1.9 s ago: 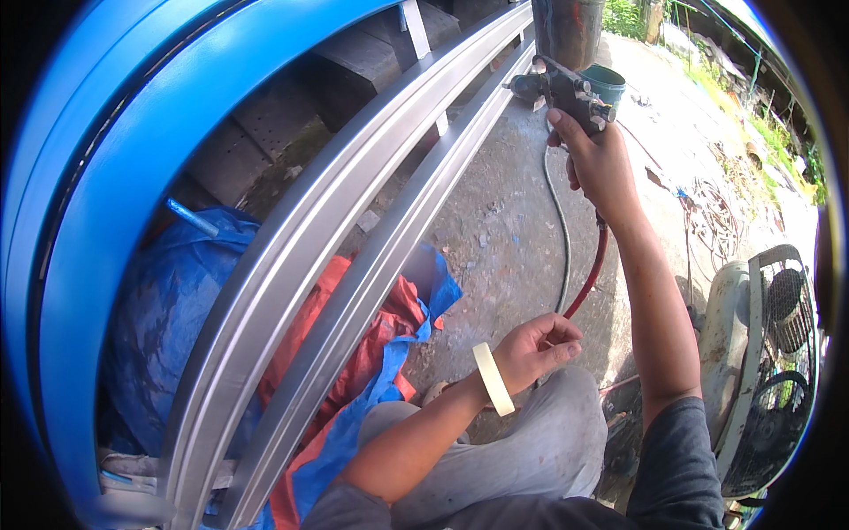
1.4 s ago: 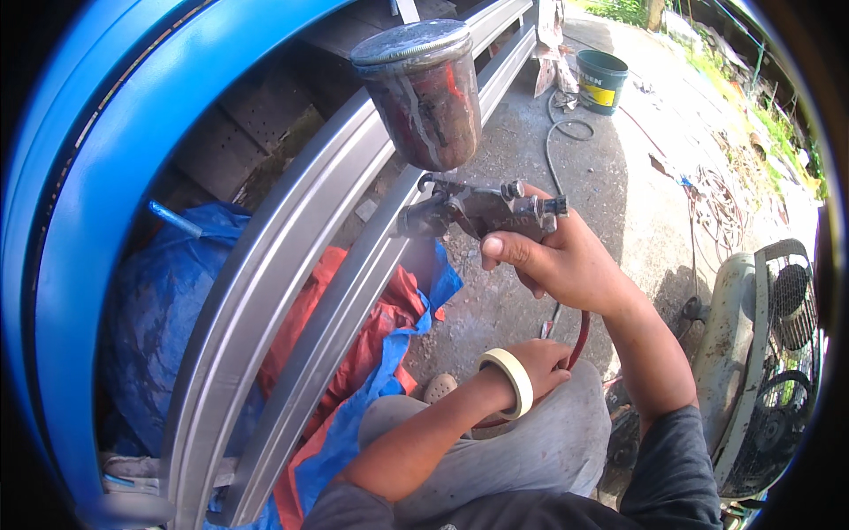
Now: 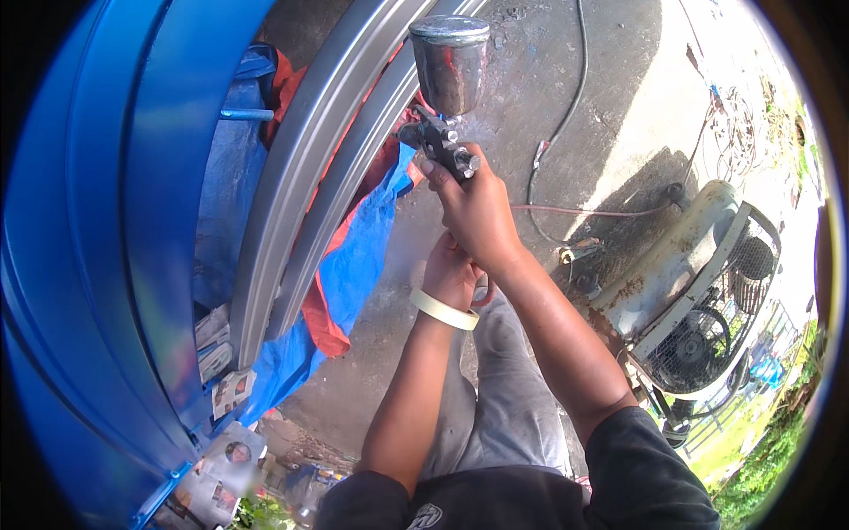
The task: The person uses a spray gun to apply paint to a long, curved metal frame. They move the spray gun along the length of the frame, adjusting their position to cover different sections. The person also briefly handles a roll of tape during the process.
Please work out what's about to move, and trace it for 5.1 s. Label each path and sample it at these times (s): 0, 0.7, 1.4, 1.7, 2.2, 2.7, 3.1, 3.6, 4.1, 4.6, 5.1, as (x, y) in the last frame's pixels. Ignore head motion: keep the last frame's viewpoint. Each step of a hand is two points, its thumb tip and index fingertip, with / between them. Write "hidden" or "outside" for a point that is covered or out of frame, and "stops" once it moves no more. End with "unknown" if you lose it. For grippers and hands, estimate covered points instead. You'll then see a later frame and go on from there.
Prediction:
metal spray gun with paint cup: (442, 113) (383, 206) (357, 258) (357, 291) (293, 363) (320, 328) (263, 381) (248, 384) (254, 382) (255, 347) (261, 316)
red air hose: (557, 209) (486, 235) (451, 292) (441, 336) (417, 344) (412, 372) (403, 394) (391, 398) (393, 401) (409, 392) (433, 361)
left hand: (481, 224)/(482, 212) (408, 295)/(411, 266) (390, 344)/(401, 311) (404, 388)/(411, 354) (411, 425)/(410, 410) (409, 427)/(409, 407) (398, 419)/(397, 401) (389, 416)/(398, 404) (389, 419)/(397, 404) (394, 422)/(393, 407) (418, 415)/(414, 399)
right hand: (429, 167)/(448, 155) (366, 256)/(390, 244) (347, 302)/(367, 286) (349, 340)/(367, 319) (320, 403)/(325, 386) (324, 373)/(342, 358) (286, 421)/(299, 407) (266, 426)/(278, 408) (271, 422)/(285, 409) (261, 392)/(285, 368) (266, 365)/(287, 346)

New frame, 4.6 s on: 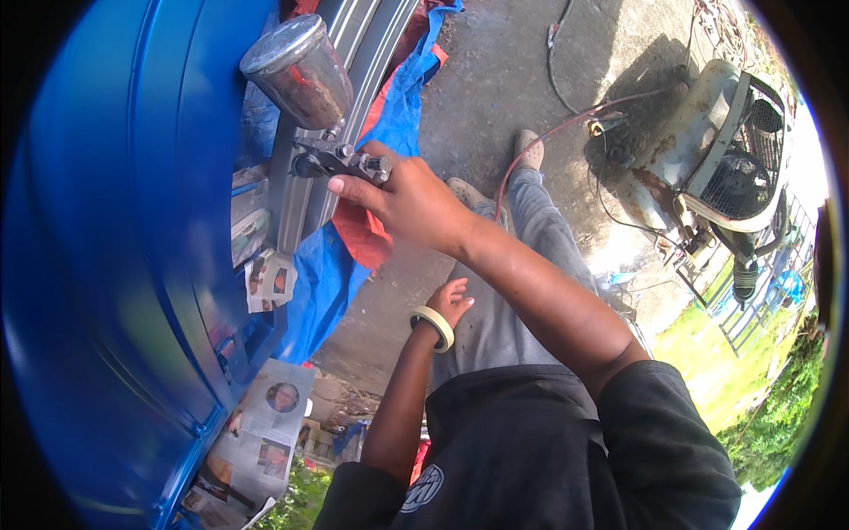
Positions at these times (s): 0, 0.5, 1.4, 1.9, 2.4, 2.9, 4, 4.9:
metal spray gun with paint cup: (321, 132) (334, 86) (258, 46) (262, 72) (249, 71) (245, 102) (260, 56) (361, 60)
red air hose: (533, 143) (547, 111) (563, 65) (529, 80) (543, 67) (581, 45) (534, 65) (525, 77)
left hand: (469, 301)/(464, 285) (495, 287)/(485, 271) (608, 275)/(597, 250) (614, 279)/(599, 251) (617, 274)/(598, 241) unknown
right hand: (330, 189)/(356, 175) (343, 134)/(360, 140) (256, 81)/(293, 95) (268, 105)/(280, 116) (248, 103)/(283, 115) (229, 104)/(244, 113) (256, 87)/(273, 89) (360, 115)/(362, 98)

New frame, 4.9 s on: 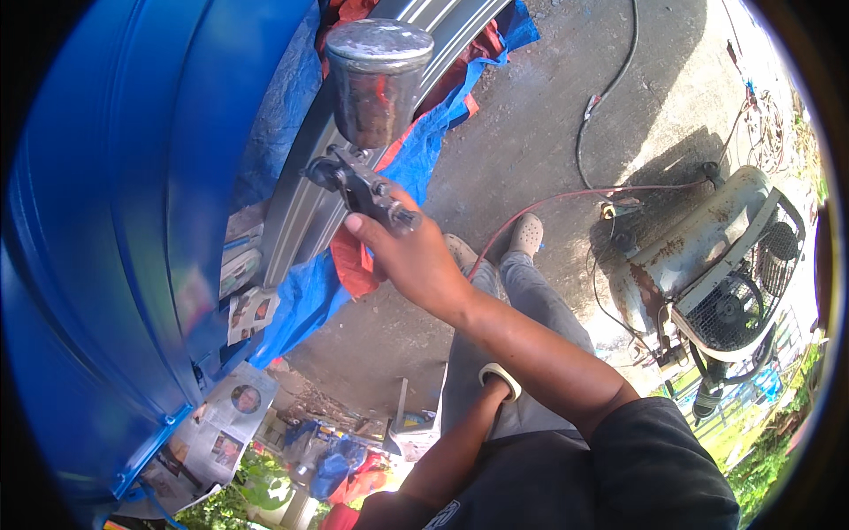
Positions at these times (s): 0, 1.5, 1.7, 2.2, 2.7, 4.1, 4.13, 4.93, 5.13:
metal spray gun with paint cup: (365, 148) (311, 295) (313, 300) (300, 297) (343, 298) (342, 287) (343, 285) (354, 283) (335, 300)
red air hose: (531, 207) (405, 339) (421, 347) (423, 333) (423, 333) (465, 310) (465, 310) (475, 318) (476, 330)
left hand: (527, 349)/(522, 330) (318, 350)/(324, 323) (317, 349)/(327, 330) (313, 336)/(330, 331) (349, 327)/(355, 320) (383, 319)/(391, 311) (385, 318)/(394, 309) (392, 328)/(399, 311) (379, 343)/(384, 325)
right hand: (348, 220)/(360, 187) (298, 320)/(313, 312) (300, 329)/(313, 320) (296, 328)/(308, 321) (331, 324)/(344, 316) (350, 323)/(363, 311) (352, 320)/(365, 307) (359, 320)/(370, 306) (345, 343)/(355, 326)

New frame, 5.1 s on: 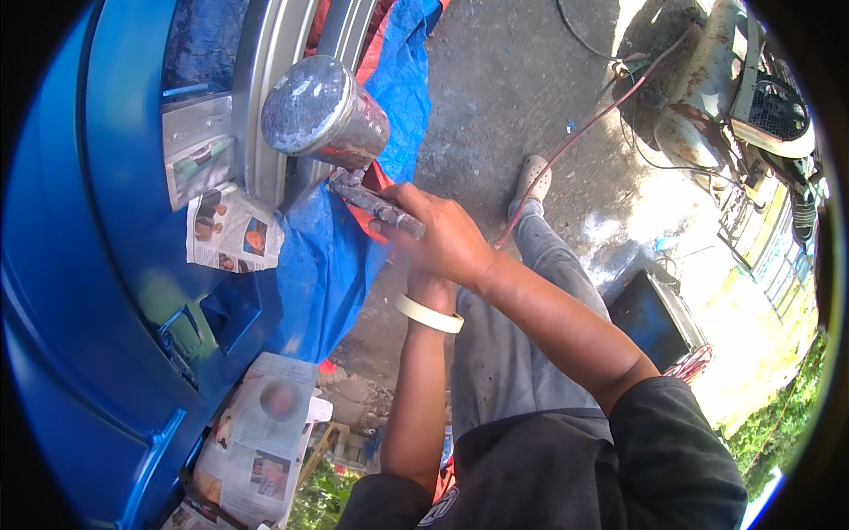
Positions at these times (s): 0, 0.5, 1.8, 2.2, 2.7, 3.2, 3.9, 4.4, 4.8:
metal spray gun with paint cup: (348, 166) (332, 216) (341, 123) (351, 91) outside (421, 1) outside outside (430, 25)
red air hose: (557, 154) (516, 174) (539, 200) (601, 141) (649, 58) (611, 67) (614, 44) (606, 48) (578, 64)
left hand: (431, 232)/(430, 216) (464, 307)/(452, 287) (461, 342)/(449, 329) (482, 304)/(470, 289) (520, 288)/(503, 271) (551, 306)/(510, 269) (517, 282)/(482, 247) (494, 257)/(468, 231) (540, 225)/(528, 201)
right hand: (379, 232)/(387, 200) (368, 267)/(375, 241) (348, 202)/(372, 172) (373, 161)/(395, 134) outside (423, 49)/(445, 43) outside outside/(467, 4) (447, 58)/(454, 59)

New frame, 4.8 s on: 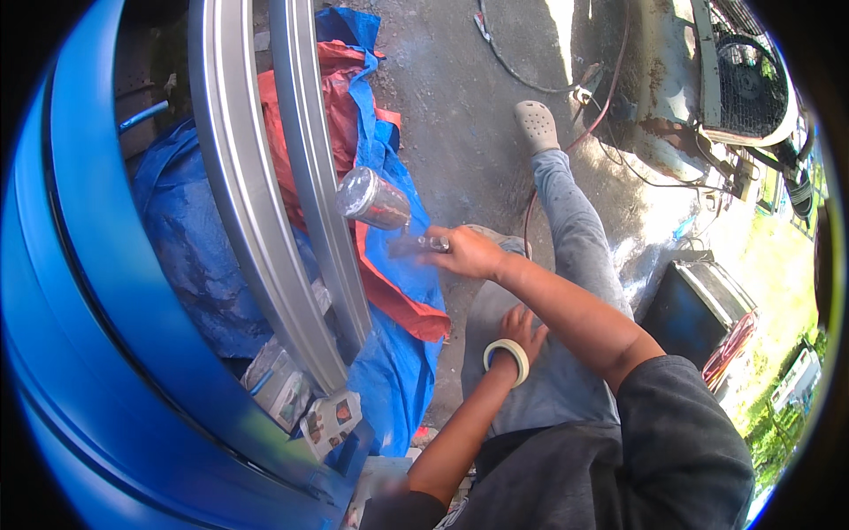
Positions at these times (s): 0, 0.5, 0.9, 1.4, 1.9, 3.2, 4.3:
metal spray gun with paint cup: (395, 225) (364, 7) outside outside outside (310, 51) (290, 290)
red air hose: (533, 199) (575, 63) outside outside outside (621, 37) (546, 349)
left hand: (544, 328)/(531, 308) (613, 217)/(600, 205) (618, 149)/(598, 135) (619, 152)/(601, 141) (614, 134)/(595, 123) (523, 339)/(515, 334) (542, 354)/(533, 348)
right hand: (422, 260)/(428, 247) (377, 37)/(393, 31) outside outside outside (336, 106)/(361, 88) (365, 341)/(360, 289)

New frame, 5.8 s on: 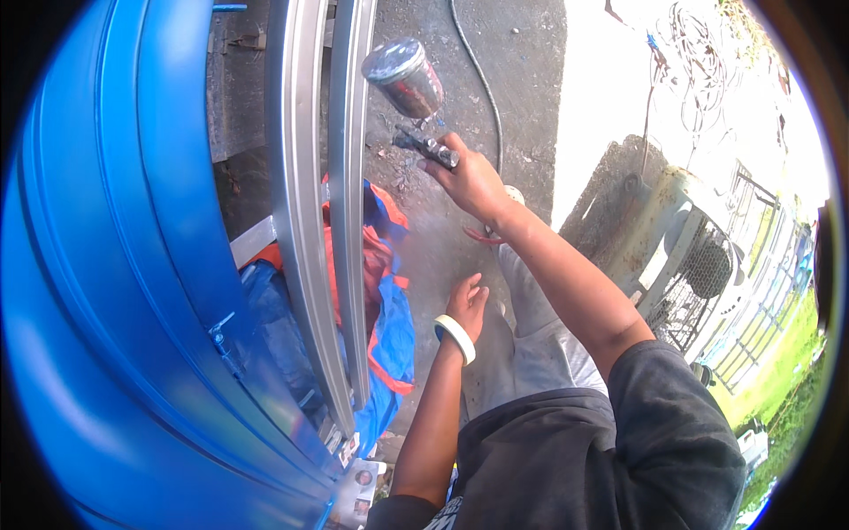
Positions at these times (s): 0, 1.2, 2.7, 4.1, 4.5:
metal spray gun with paint cup: (415, 117) (383, 103) hidden hidden outside
red air hose: (480, 238) (466, 244) outside outside (523, 156)
left hand: (483, 290)/(477, 276) (419, 263)/(414, 253) outside (608, 197)/(592, 191) (641, 256)/(630, 252)
right hand: (422, 165)/(438, 149) (379, 146)/(401, 140) outside unknown

